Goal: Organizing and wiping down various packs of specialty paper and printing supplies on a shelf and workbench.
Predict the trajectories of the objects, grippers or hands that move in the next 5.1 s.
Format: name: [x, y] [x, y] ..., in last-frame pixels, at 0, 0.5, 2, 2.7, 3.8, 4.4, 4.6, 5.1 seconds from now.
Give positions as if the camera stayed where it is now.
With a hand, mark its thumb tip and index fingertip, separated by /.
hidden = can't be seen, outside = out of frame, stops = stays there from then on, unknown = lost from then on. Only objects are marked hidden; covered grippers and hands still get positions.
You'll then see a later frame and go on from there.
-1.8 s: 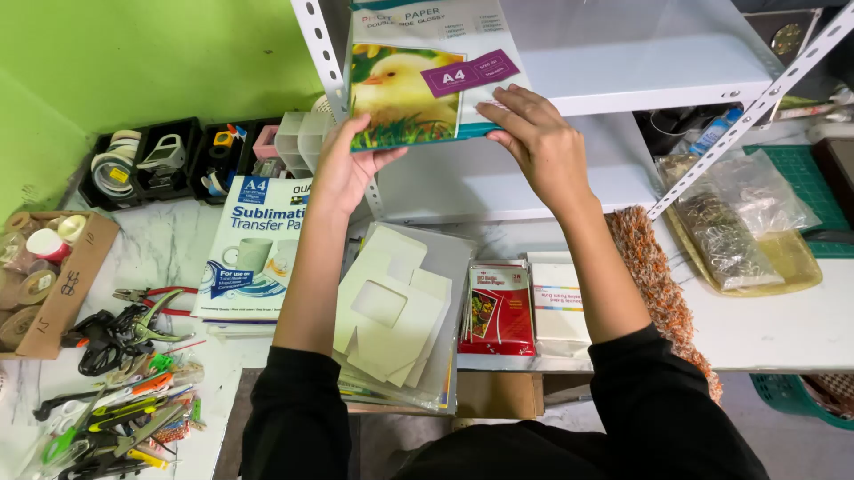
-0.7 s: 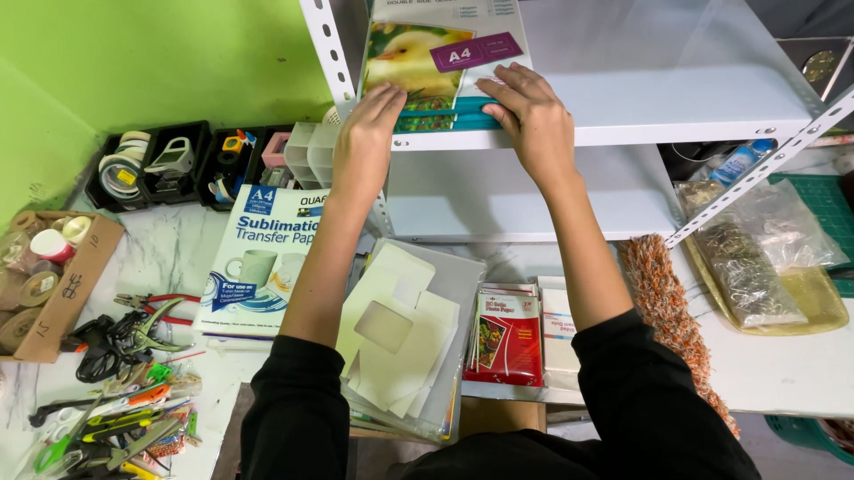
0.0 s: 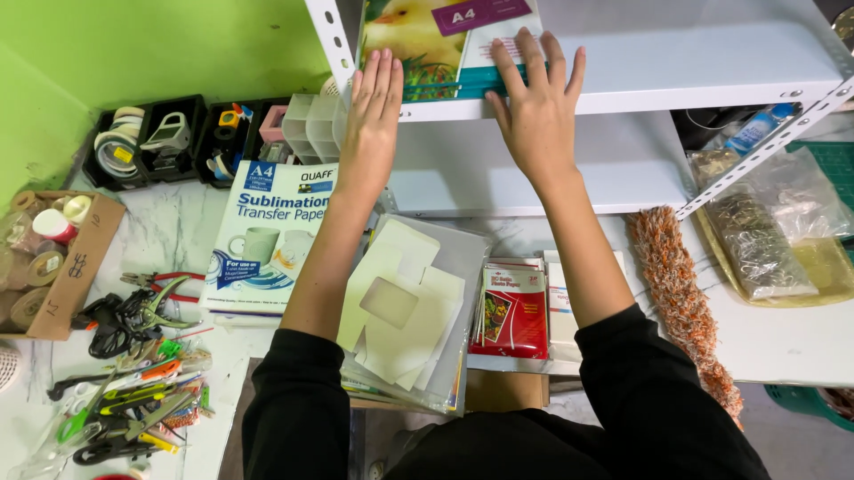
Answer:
A4 glossy photo paper pack with chick picture: [451, 23] [485, 37] stops
A4 glossy photo paper pack with chick picture: hidden hidden outside outside outside outside outside [267, 345]
left hand: [383, 107]/[394, 57] [368, 257]/[356, 220] outside outside outside outside outside [271, 440]/[258, 417]
right hand: [492, 96]/[498, 46] [389, 260]/[374, 218] outside outside outside outside outside [354, 357]/[349, 320]

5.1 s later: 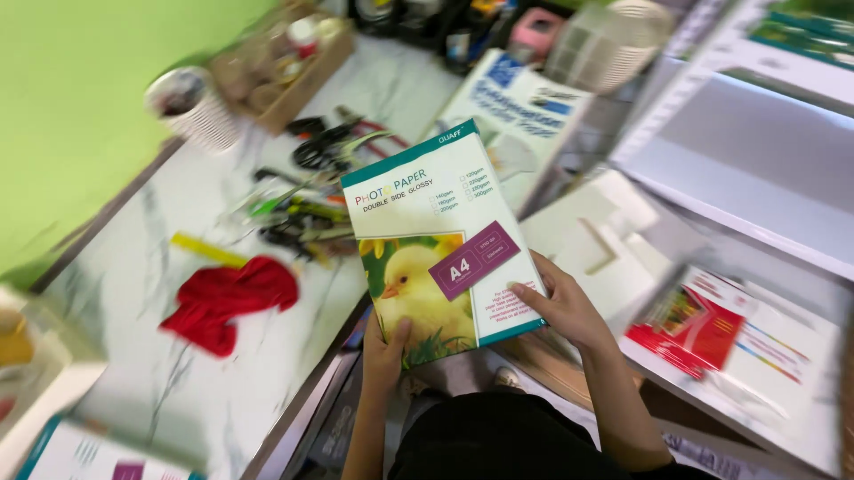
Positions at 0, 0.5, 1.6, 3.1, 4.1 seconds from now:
A4 glossy photo paper pack with chick picture: [443, 241] [722, 215] outside outside outside
left hand: [406, 319]/[397, 296] [597, 290]/[590, 250] [831, 143]/[846, 50] outside [704, 174]/[741, 123]
right hand: [514, 289]/[513, 254] [772, 333]/[787, 286] outside outside [737, 163]/[757, 118]

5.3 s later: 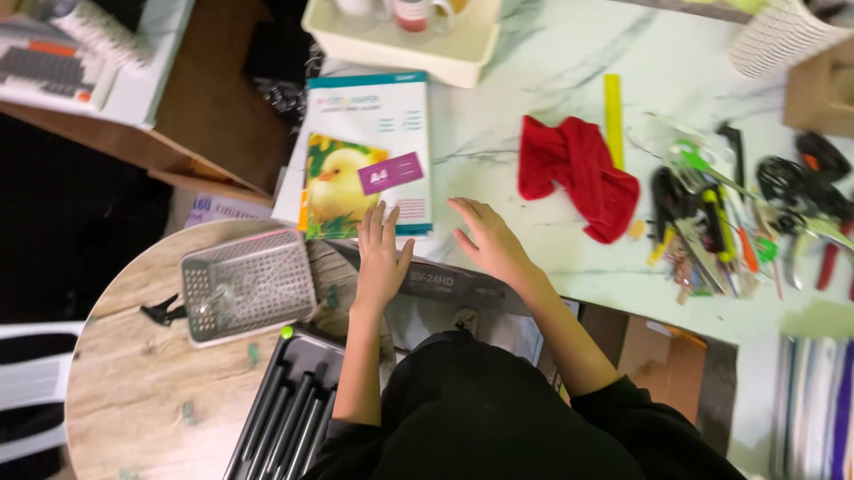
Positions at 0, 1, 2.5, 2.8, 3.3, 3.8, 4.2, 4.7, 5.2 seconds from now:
A4 glossy photo paper pack with chick picture: [368, 155] [350, 161] [493, 213] [606, 246] outside outside hidden hidden hidden
left hand: [412, 242]/[395, 208] [332, 237]/[306, 218] [428, 267]/[429, 253] [504, 280]/[506, 269] [702, 413]/[719, 393] outside outside outside unknown
right hand: [457, 233]/[452, 199] [406, 224]/[413, 205] [554, 261]/[561, 264] [645, 325]/[654, 329] outside outside outside unknown

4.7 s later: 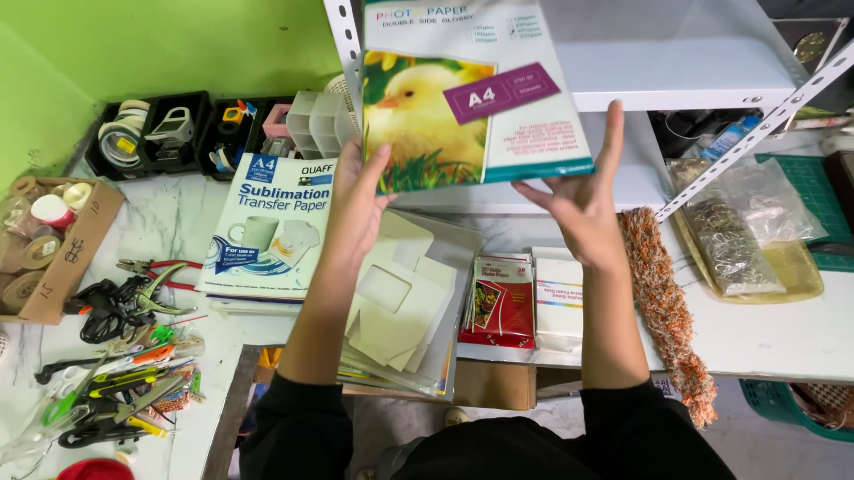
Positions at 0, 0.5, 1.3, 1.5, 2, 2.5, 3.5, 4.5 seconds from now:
A4 glossy photo paper pack with chick picture: [470, 80] [466, 39] outside outside outside [458, 16] [460, 36] hidden
left hand: [383, 147]/[383, 138] [404, 139]/[394, 96] [420, 69]/[408, 36] [419, 69]/[407, 35] [427, 52]/[420, 4] [439, 98]/[402, 44] [380, 243]/[349, 194] outside
right hand: [558, 182]/[579, 103] [522, 112]/[550, 82] [497, 59]/[522, 43] [495, 60]/[521, 41] [505, 51]/[529, 27] [517, 43]/[531, 25] [383, 240]/[373, 198] outside

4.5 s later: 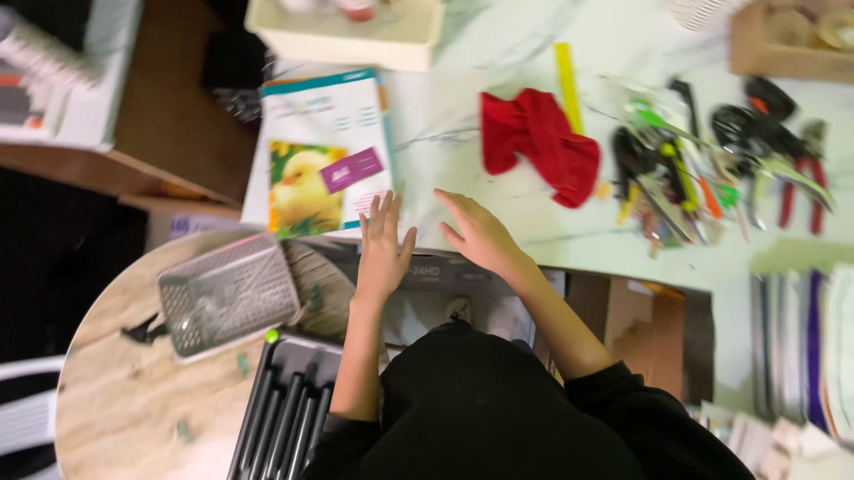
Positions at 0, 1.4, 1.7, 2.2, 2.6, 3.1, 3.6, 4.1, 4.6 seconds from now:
A4 glossy photo paper pack with chick picture: [327, 155] [327, 161] [326, 163] [335, 144] [383, 158] [593, 212] outside outside outside
left hand: [414, 231]/[395, 195] [275, 237]/[273, 230] [287, 238]/[282, 232] [295, 225]/[300, 216] [351, 227]/[351, 210] [499, 252]/[504, 227] [706, 378]/[730, 355] outside outside
right hand: [441, 227]/[437, 190] [389, 196]/[393, 193] [381, 190]/[386, 192] [372, 168]/[375, 140] [437, 203]/[440, 153] [621, 294]/[648, 244] outside outside outside

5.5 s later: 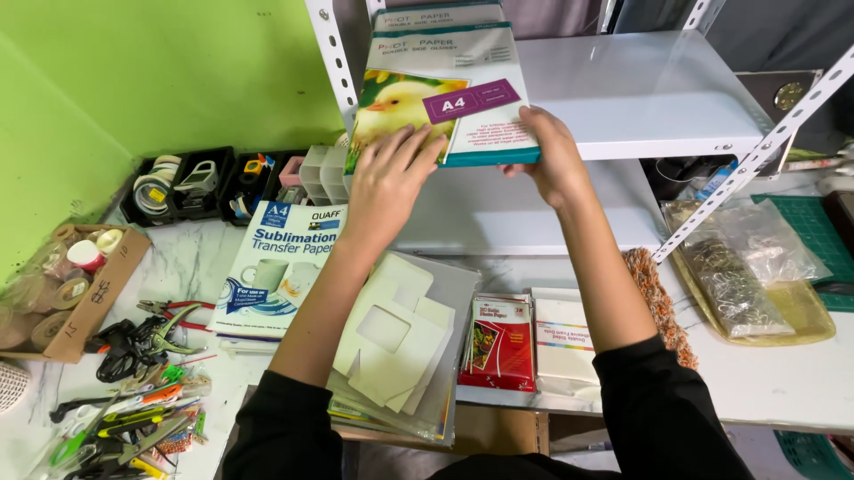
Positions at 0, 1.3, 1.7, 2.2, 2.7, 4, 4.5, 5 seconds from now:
A4 glossy photo paper pack with chick picture: [440, 96] [440, 50] [448, 53] [448, 53] hidden hidden hidden hidden
left hand: [432, 167]/[437, 137] [436, 112]/[440, 85] [410, 187]/[415, 143] [233, 366]/[209, 330] outside outside outside outside
right hand: [522, 111]/[510, 111] [476, 108]/[470, 85] [457, 156]/[443, 118] [259, 338]/[223, 317] outside outside outside outside

